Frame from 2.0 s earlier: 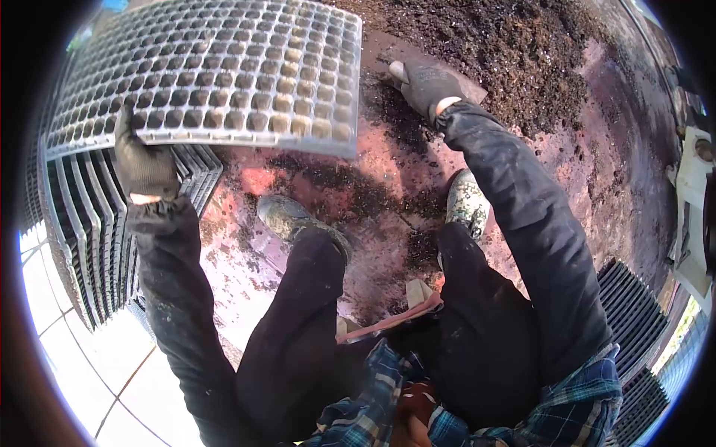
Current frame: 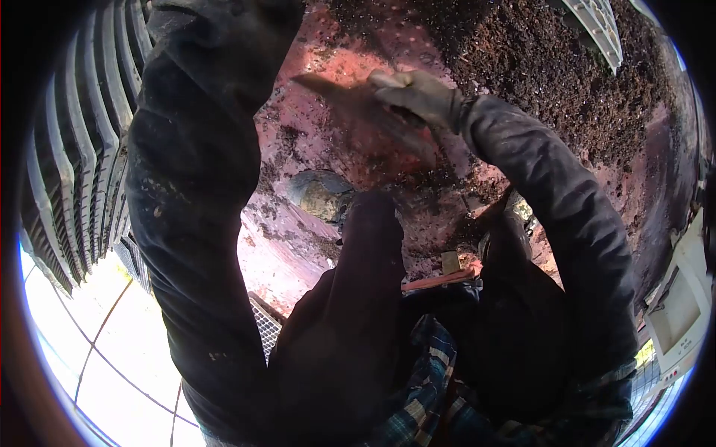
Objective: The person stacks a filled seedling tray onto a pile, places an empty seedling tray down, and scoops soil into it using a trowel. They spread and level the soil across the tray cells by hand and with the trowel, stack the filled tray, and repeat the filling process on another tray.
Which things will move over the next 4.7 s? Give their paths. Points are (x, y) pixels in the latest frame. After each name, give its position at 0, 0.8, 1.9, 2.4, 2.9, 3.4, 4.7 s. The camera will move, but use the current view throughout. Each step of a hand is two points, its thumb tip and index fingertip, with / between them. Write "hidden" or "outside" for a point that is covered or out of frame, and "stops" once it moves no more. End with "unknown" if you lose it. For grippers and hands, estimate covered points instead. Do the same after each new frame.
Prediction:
gray plastic seedling tray: (593, 25) outside (377, 78) (423, 76) (419, 78) (400, 88) (417, 89)
flat metal trowel: (367, 110) (486, 9) (607, 73) (670, 149) (591, 68) (563, 95) (577, 121)
right hand: (356, 113)/(360, 108) outside (619, 70)/(609, 70) (663, 141)/(666, 143) (592, 76)/(596, 70) (529, 102)/(531, 94) (559, 138)/(558, 116)

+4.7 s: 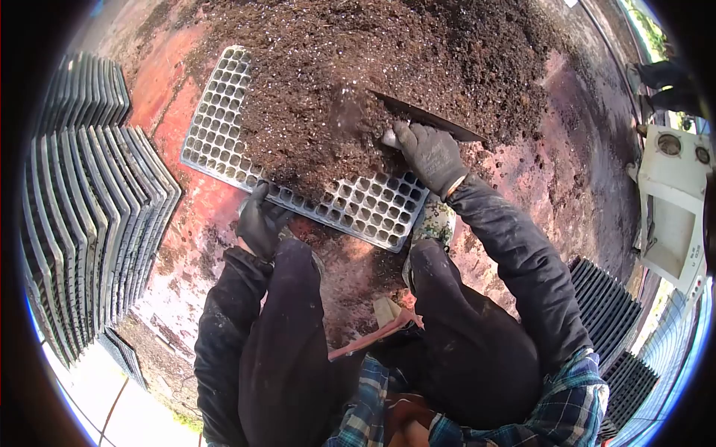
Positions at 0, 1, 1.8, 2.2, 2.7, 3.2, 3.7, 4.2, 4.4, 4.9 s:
flat metal trowel: (423, 118) (492, 140) (483, 141) stops
left hand: (262, 185)/(278, 182) (330, 135)/(336, 101) (238, 45)/(219, 39) (263, 66)/(260, 54) (266, 68)/(261, 61) (238, 73)/(235, 69) (242, 73)/(239, 63) (266, 44)/(248, 41) (262, 43)/(246, 40) (215, 66)/(214, 57)
right hand: (411, 144)/(400, 124) (490, 142)/(496, 141) (484, 142)/(490, 142) stops

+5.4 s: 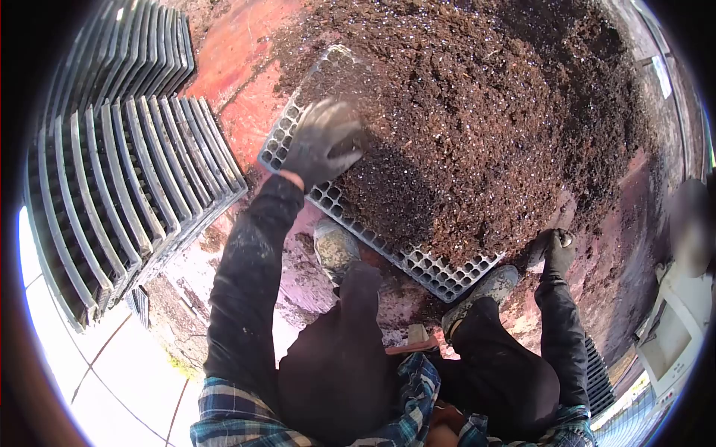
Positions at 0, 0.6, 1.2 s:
left hand: (353, 148)/(355, 121) (353, 112)/(336, 83) (284, 144)/(268, 121)

